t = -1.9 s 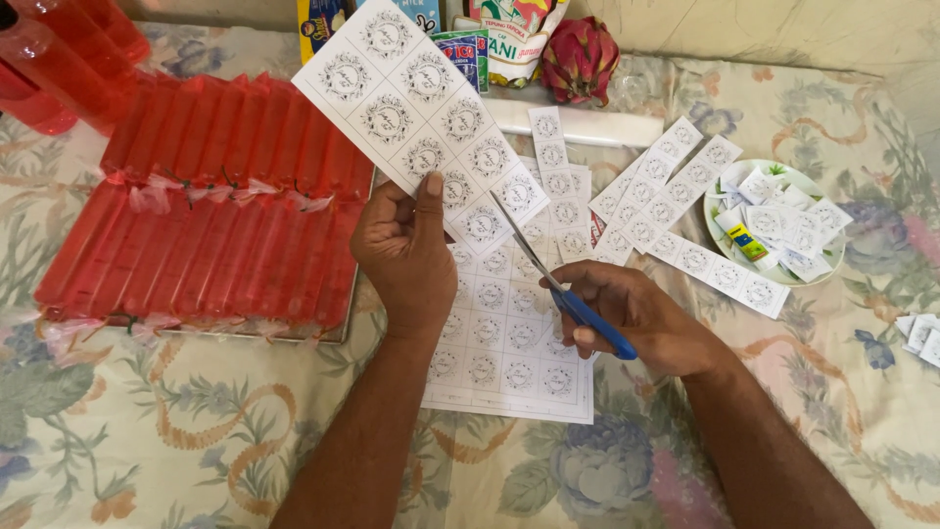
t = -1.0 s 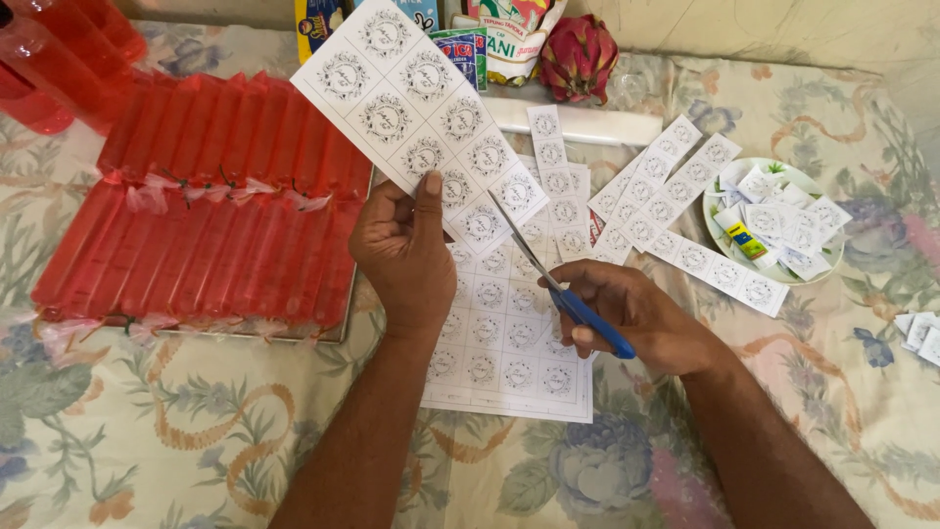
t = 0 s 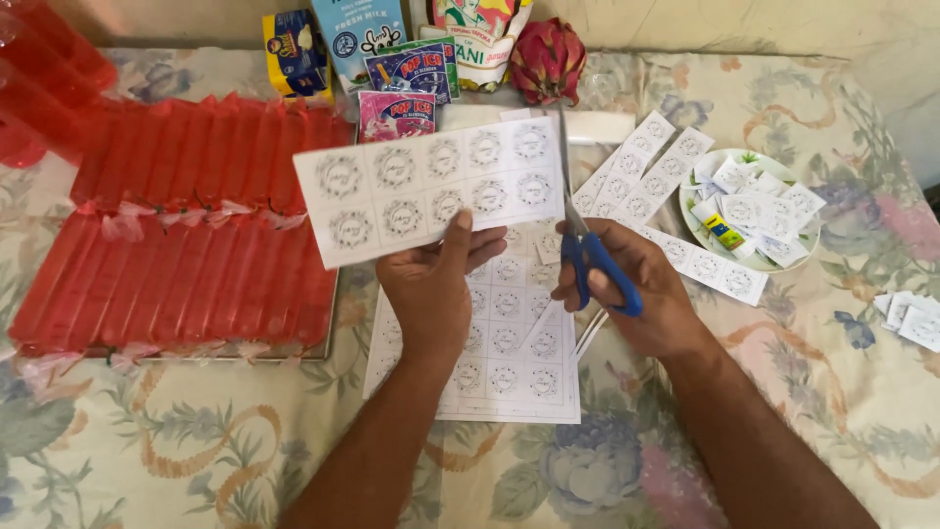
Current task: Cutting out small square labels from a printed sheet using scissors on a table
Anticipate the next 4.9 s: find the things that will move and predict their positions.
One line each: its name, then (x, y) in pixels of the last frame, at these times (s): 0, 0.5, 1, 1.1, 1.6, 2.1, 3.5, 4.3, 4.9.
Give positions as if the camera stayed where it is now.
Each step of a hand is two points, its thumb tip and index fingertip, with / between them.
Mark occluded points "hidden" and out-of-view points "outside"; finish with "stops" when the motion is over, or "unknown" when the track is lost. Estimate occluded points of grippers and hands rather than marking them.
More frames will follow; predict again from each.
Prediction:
blue-handled scissors: (576, 232) (564, 241) (554, 253) (556, 250) (559, 247) stops
two-row printed label sheet: (433, 188) (386, 178) (392, 179) (398, 178) (401, 181) (403, 181) (403, 183) (404, 183) (415, 187)
left hand: (468, 218)/(454, 197) (429, 203)/(405, 178) (435, 204)/(399, 176) (439, 204)/(399, 174) (443, 207)/(404, 174) (446, 208)/(406, 176) (445, 210)/(407, 179) (444, 210)/(404, 177) (452, 216)/(420, 182)
right hand: (587, 275)/(565, 230) (575, 284)/(554, 242) (568, 300)/(545, 252) (570, 298)/(548, 249) (574, 296)/(551, 246) stops

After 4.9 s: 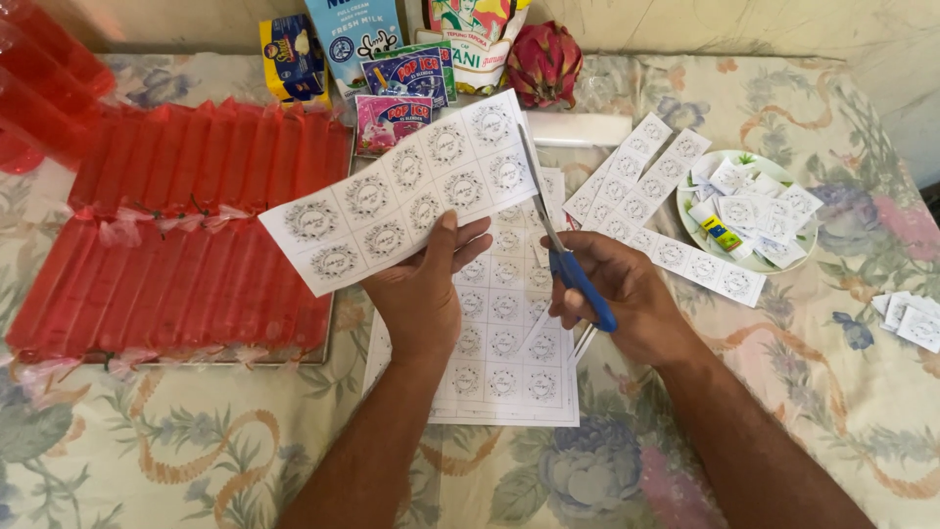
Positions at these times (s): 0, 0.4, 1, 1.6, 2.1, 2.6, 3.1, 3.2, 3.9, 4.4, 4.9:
blue-handled scissors: (558, 247) (562, 246) (560, 244) (559, 244) (571, 238) (575, 236) (574, 235) (574, 236) (574, 237) (592, 219) (632, 203)
two-row printed label sheet: (411, 191) (421, 195) (420, 195) (421, 195) (438, 201) (445, 201) (444, 202) (445, 201) (446, 203) (446, 202) (490, 225)
left hand: (449, 219)/(417, 186) (455, 223)/(425, 189) (455, 222)/(418, 186) (454, 222)/(417, 186) (472, 231)/(445, 197) (478, 233)/(461, 201) (478, 236)/(455, 201) (479, 234)/(454, 199) (479, 237)/(456, 199) (481, 239)/(458, 203) (522, 259)/(503, 224)
right hand: (565, 298)/(550, 245) (567, 295)/(552, 240) (565, 296)/(553, 240) (559, 296)/(552, 240) (570, 288)/(558, 232) (571, 283)/(559, 226) (570, 284)/(560, 227) (570, 283)/(560, 226) (569, 282)/(561, 229) (585, 267)/(583, 216) (596, 251)/(621, 194)

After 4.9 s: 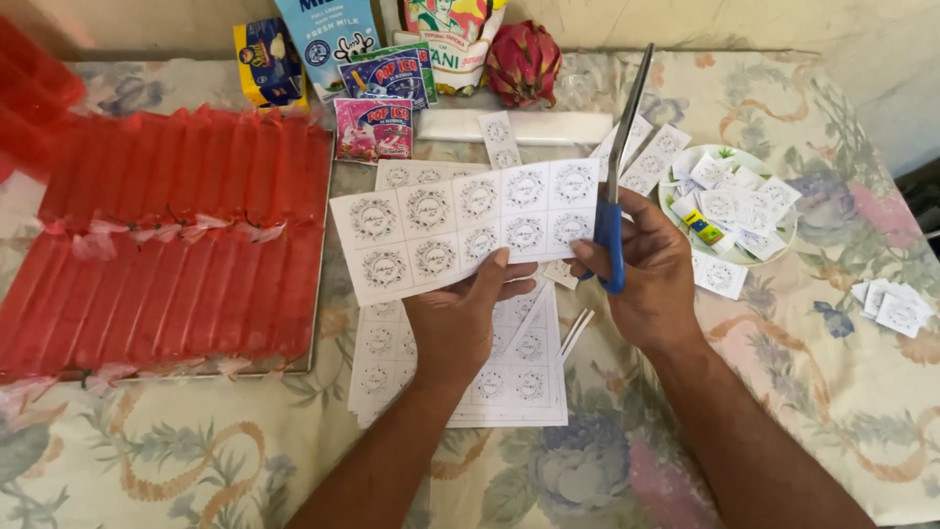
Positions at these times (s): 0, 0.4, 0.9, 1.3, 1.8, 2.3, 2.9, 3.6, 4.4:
blue-handled scissors: (611, 200) (622, 190) (626, 188) (610, 197) (534, 255) (516, 268) stops
two-row printed label sheet: (470, 226) (485, 217) (490, 211) (485, 218) (353, 189) (400, 199) (398, 203) stops
left hand: (503, 260)/(484, 226) (492, 249)/(472, 219) (509, 256)/(485, 224) (498, 260)/(483, 238) (391, 208)/(344, 183) (431, 224)/(375, 191) (430, 226)/(378, 195) stops
right hand: (576, 250)/(599, 191) (590, 237)/(614, 188) (593, 236)/(618, 181) (578, 247)/(597, 190) (541, 301)/(526, 253) (527, 318)/(506, 265) stops

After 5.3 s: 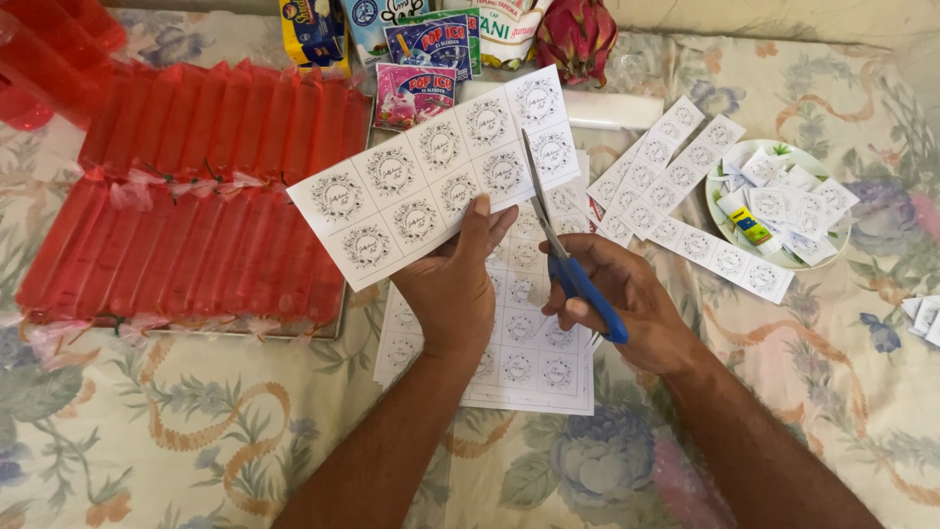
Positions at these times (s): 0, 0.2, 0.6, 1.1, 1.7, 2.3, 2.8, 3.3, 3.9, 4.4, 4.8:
blue-handled scissors: (558, 254) (558, 253) (558, 254) (557, 253) (557, 254) (557, 253) (568, 247) (565, 243) (566, 245) (577, 238) (576, 236)
two-row printed label sheet: (441, 173) (441, 174) (438, 173) (438, 173) (437, 172) (439, 174) (456, 179) (455, 179) (457, 181) (464, 196) (466, 196)
left hand: (483, 202)/(418, 170) (483, 199)/(418, 167) (480, 201)/(416, 169) (480, 202)/(413, 168) (478, 202)/(409, 168) (482, 203)/(417, 167) (501, 211)/(437, 173) (499, 212)/(435, 172) (503, 213)/(443, 175) (516, 227)/(464, 187) (518, 228)/(470, 188)
right hand: (569, 307)/(550, 250) (568, 307)/(550, 250) (566, 307)/(551, 250) (566, 307)/(550, 248) (564, 307)/(550, 247) (559, 307)/(548, 245) (568, 300)/(557, 234) (565, 299)/(556, 235) (565, 301)/(556, 234) (575, 292)/(570, 228) (572, 291)/(566, 227)

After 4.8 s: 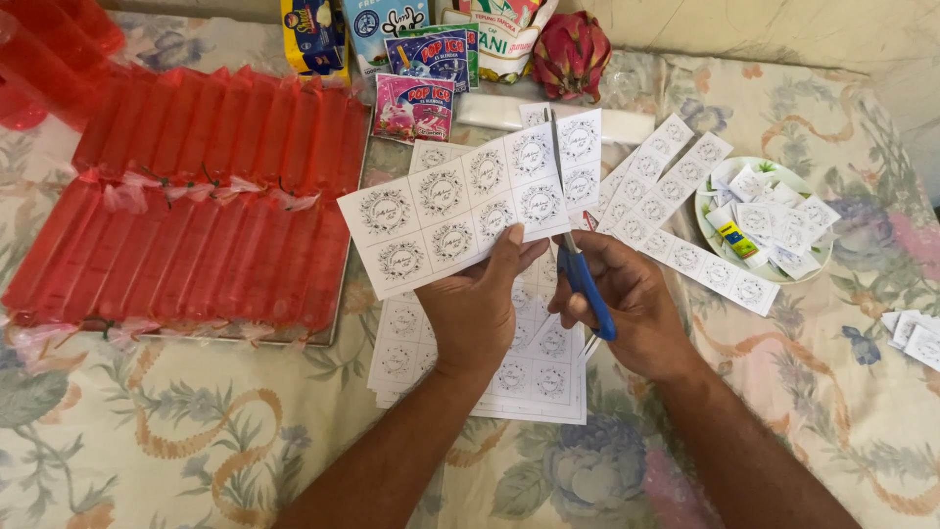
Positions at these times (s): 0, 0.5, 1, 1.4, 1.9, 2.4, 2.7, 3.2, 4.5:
blue-handled scissors: (571, 247) (574, 245) (574, 244) (573, 244) (579, 243) (619, 218) (631, 211) (646, 208) (547, 269)
two-row printed label sheet: (464, 206) (464, 209) (465, 209) (464, 208) (464, 211) (502, 216) (507, 219) (541, 214) (462, 173)
short two-label paper strip: (580, 162) (586, 167) (586, 167) (586, 167) (587, 237) (589, 305) (589, 305) (589, 305) hidden
left hand: (515, 238)/(468, 198) (521, 245)/(475, 204) (523, 242)/(474, 199) (523, 241)/(474, 198) (524, 240)/(476, 196) (555, 252)/(540, 220) (557, 258)/(547, 231) (541, 258)/(536, 242) (481, 209)/(441, 175)
right hand: (567, 301)/(562, 238) (570, 300)/(565, 235) (571, 297)/(567, 232) (572, 297)/(567, 234) (571, 294)/(570, 231) (591, 268)/(609, 211) (600, 253)/(620, 203) (608, 255)/(635, 201) (559, 319)/(538, 264)

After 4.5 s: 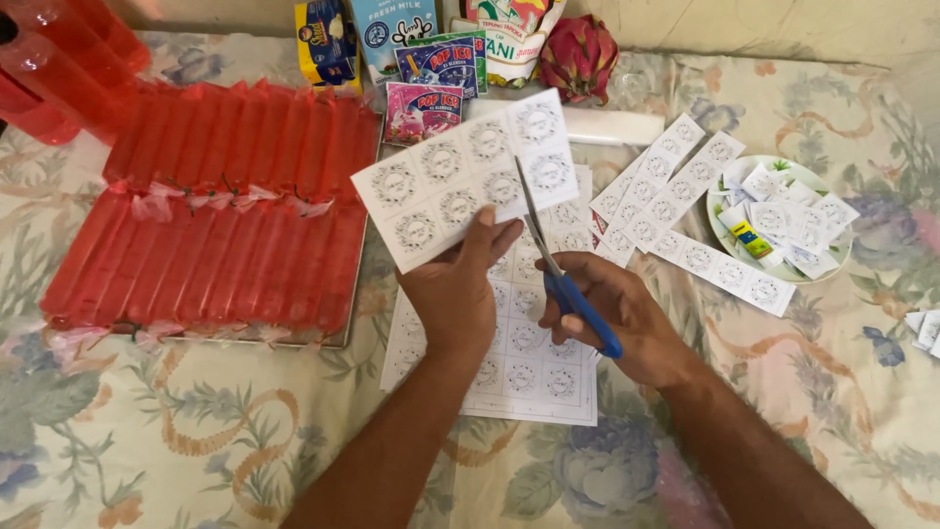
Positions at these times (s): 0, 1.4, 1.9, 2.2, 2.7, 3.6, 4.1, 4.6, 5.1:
left hand: (488, 213)/(448, 180) (487, 216)/(446, 182) (488, 216)/(444, 180) (488, 215)/(444, 180) (486, 217)/(443, 182) (484, 215)/(438, 181) (484, 216)/(440, 182) (486, 219)/(444, 184) (502, 227)/(464, 191)

